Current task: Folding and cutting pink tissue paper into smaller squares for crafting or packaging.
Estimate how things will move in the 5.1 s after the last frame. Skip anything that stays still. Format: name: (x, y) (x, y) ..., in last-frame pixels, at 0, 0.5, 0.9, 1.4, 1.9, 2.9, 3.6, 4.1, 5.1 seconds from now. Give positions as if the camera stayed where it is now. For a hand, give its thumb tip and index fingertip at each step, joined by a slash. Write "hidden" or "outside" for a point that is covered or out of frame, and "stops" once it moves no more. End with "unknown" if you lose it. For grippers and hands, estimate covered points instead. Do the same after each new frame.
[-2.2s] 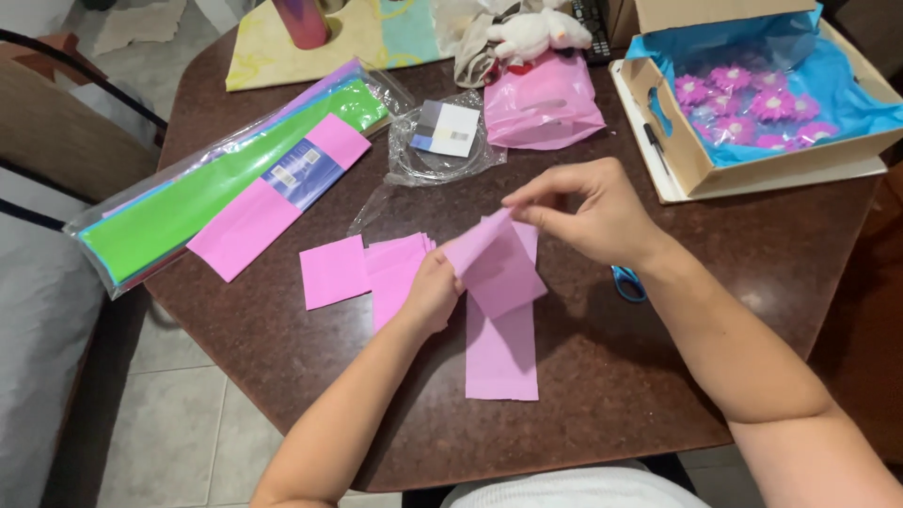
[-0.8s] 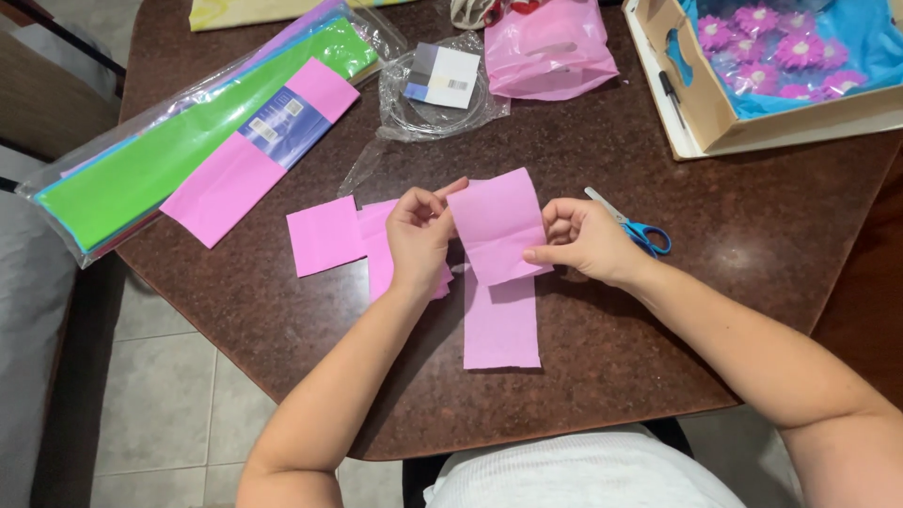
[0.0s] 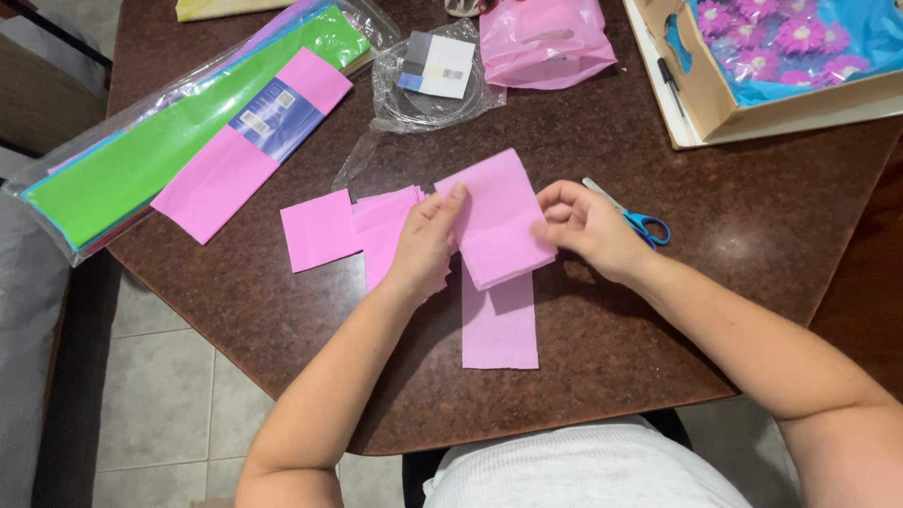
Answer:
pink tissue paper strip: (498, 219) (480, 196) (491, 203) (486, 195) (486, 212) (484, 212) (490, 221) (499, 258) (519, 294)
blue-handled scissors: (631, 220) (631, 220) (631, 220) (631, 220) (631, 220) (631, 220) (631, 220) (639, 224) (687, 343)
left hand: (461, 192)/(482, 198) (432, 169)/(453, 175) (439, 175)/(460, 180) (433, 176)/(461, 180) (447, 179)/(464, 180) (455, 182)/(460, 181) (481, 199)/(473, 181) (492, 229)/(509, 207) (512, 279)/(521, 263)
right hand: (534, 232)/(533, 210) (562, 204)/(539, 234) (564, 197)/(539, 229) (560, 202)/(535, 225) (518, 248)/(525, 247) (514, 251)/(523, 247) (516, 270)/(539, 234) (655, 245)/(656, 230) (746, 385)/(721, 403)

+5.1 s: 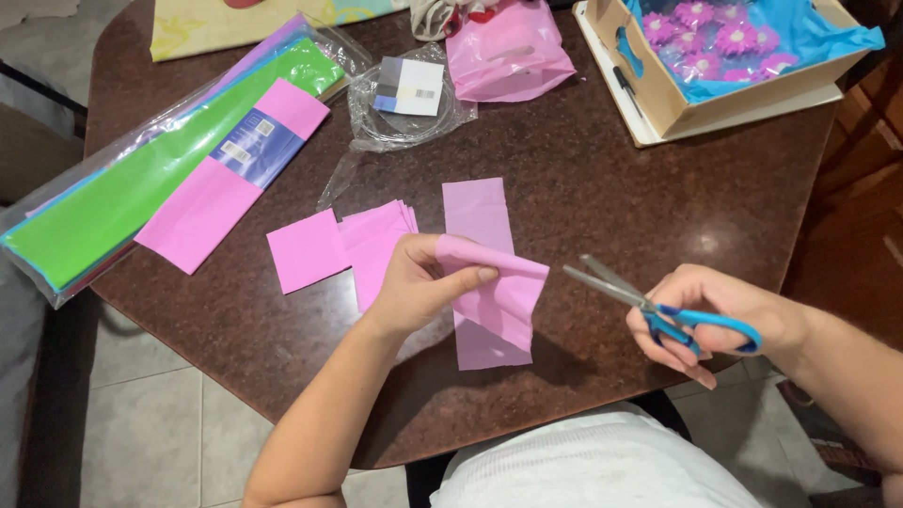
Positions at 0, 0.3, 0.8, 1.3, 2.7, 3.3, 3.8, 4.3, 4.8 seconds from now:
pink tissue paper strip: (501, 289) (504, 294) (508, 298) (514, 301) (522, 309) (521, 313) (528, 322) stops
blue-handled scissors: (653, 310) (646, 319) (642, 326) (629, 321) (624, 321) (646, 321) (629, 332) (606, 328) (615, 327)
left hand: (492, 276)/(500, 260) (496, 282)/(504, 270) (498, 286)/(506, 273) (510, 292)/(522, 282) (518, 303)/(531, 291) (521, 301)/(535, 296) (523, 314)/(536, 306) (523, 321)/(536, 314) (527, 318)/(539, 303)
right hand: (709, 342)/(694, 368) (697, 350)/(690, 371) (688, 358)/(696, 379) (679, 354)/(669, 374) (675, 352)/(671, 372) (701, 352)/(694, 373) (677, 360)/(668, 383) (651, 355)/(643, 379) (656, 360)/(657, 376)

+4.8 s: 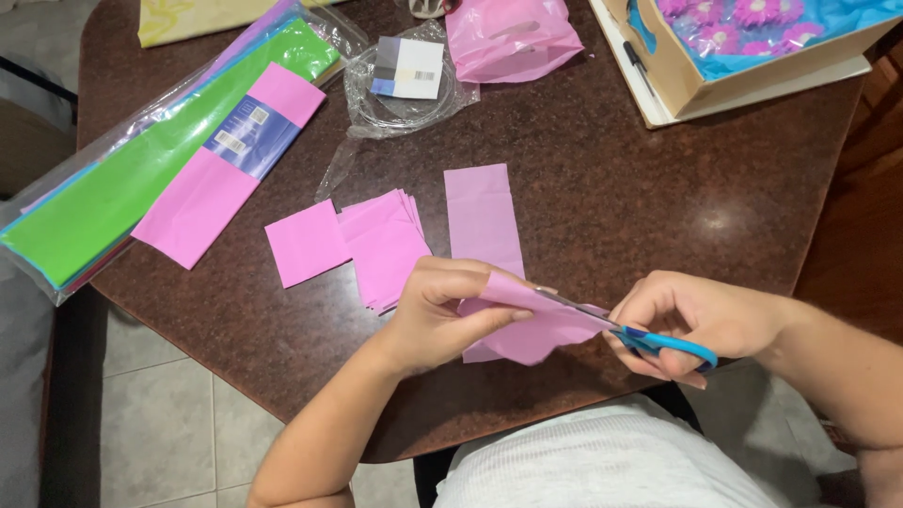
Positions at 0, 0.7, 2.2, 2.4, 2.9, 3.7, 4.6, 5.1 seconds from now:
pink tissue paper strip: (536, 319) (554, 334) hidden hidden hidden hidden hidden hidden
pink tissue paper strip: (485, 251) (485, 251) (485, 251) (511, 259) (507, 266) (520, 306) (534, 300) (534, 311)
blue-handled scissors: (622, 330) (605, 335) (602, 197) stops
left hand: (529, 316)/(541, 300) (534, 327)/(550, 319) (487, 383)/(493, 341) (490, 369)/(488, 350) (524, 391)/(513, 352) (473, 342)/(483, 326) (517, 339)/(520, 317) (521, 345)/(515, 305)
right hand: (666, 364)/(666, 374) (654, 368)/(645, 382) (591, 211)/(603, 194) (523, 192)/(529, 165) (486, 204)/(474, 160) (547, 338)/(541, 341) (569, 351)/(554, 347) (528, 283)/(522, 251)

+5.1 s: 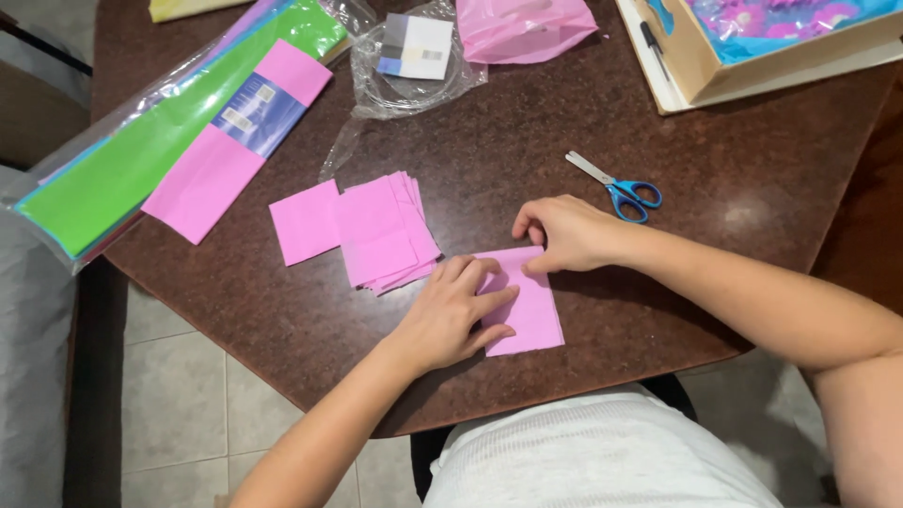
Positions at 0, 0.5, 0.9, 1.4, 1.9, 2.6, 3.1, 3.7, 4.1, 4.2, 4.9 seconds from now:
pink tissue paper strip: (519, 301) (519, 304) (513, 296) (509, 245) (504, 283) (501, 284) (514, 297) (525, 318) (532, 330) (532, 330) (542, 344)
blue-handled scissors: (614, 186) (614, 186) (614, 186) (618, 187) (629, 196) (642, 310) (607, 316) (589, 326) (589, 328) (588, 329) (573, 328)
left hand: (516, 333)/(512, 292) (517, 334)/(506, 299) (497, 286)/(476, 266) (513, 242)/(505, 236) (493, 266)/(495, 244) (486, 272)/(489, 245) (498, 290)/(501, 265) (509, 313)/(514, 283) (514, 323)/(515, 306) (516, 324)/(517, 307) (533, 335)/(538, 290)
right hand: (527, 271)/(523, 238) (515, 294)/(514, 264) (524, 277)/(523, 261) (622, 216)/(636, 194) (647, 216)/(654, 205) (708, 333)/(687, 364) (660, 336)/(655, 362) (638, 347)/(646, 365) (631, 350)/(634, 367) (623, 353)/(624, 374) (606, 354)/(610, 371)

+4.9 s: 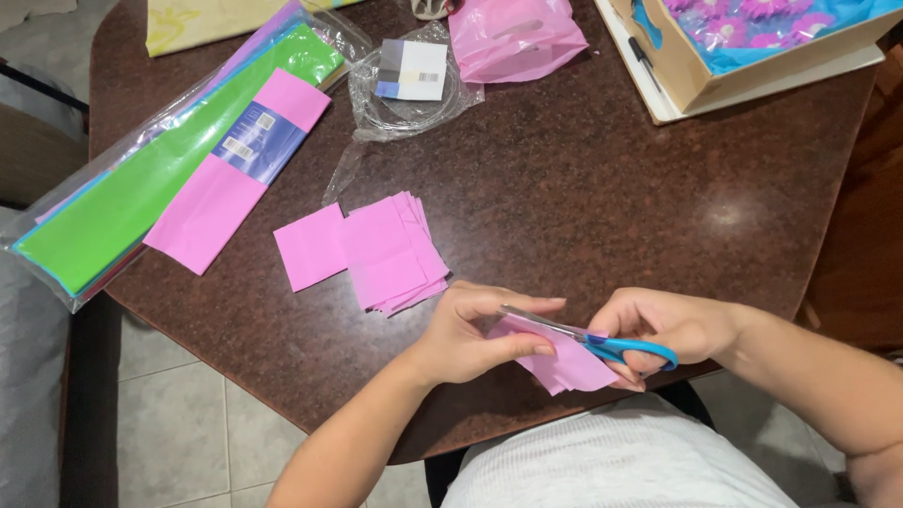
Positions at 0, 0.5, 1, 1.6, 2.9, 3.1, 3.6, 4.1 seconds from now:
pink tissue paper strip: (559, 358) (409, 252) hidden hidden hidden hidden hidden hidden
blue-handled scissors: (591, 341) (629, 210) (659, 185) (648, 188) stops
stack of pink tissue squares: (394, 253) (396, 250) (398, 248) (448, 263) (473, 335) (466, 337) (471, 338) (463, 326)
small folded pink paper square: (310, 247) (310, 247) (310, 247) (279, 241) (275, 256) stops
single pink tissue sheet: hidden hidden hidden hidden hidden hidden (488, 313) (536, 218)
left hand: (549, 350)/(552, 305) (396, 217)/(371, 184) (453, 295)/(420, 248) (335, 270)/(296, 241) (454, 341)/(451, 324) (450, 348)/(447, 331) (443, 346)/(456, 342) (427, 347)/(440, 339)
right hand: (625, 366)/(627, 383) (634, 241)/(644, 257) (668, 208)/(687, 200) (603, 248)/(606, 238) (493, 318)/(496, 294) (488, 323)/(493, 294) (497, 278)/(500, 268) (530, 190)/(538, 183)

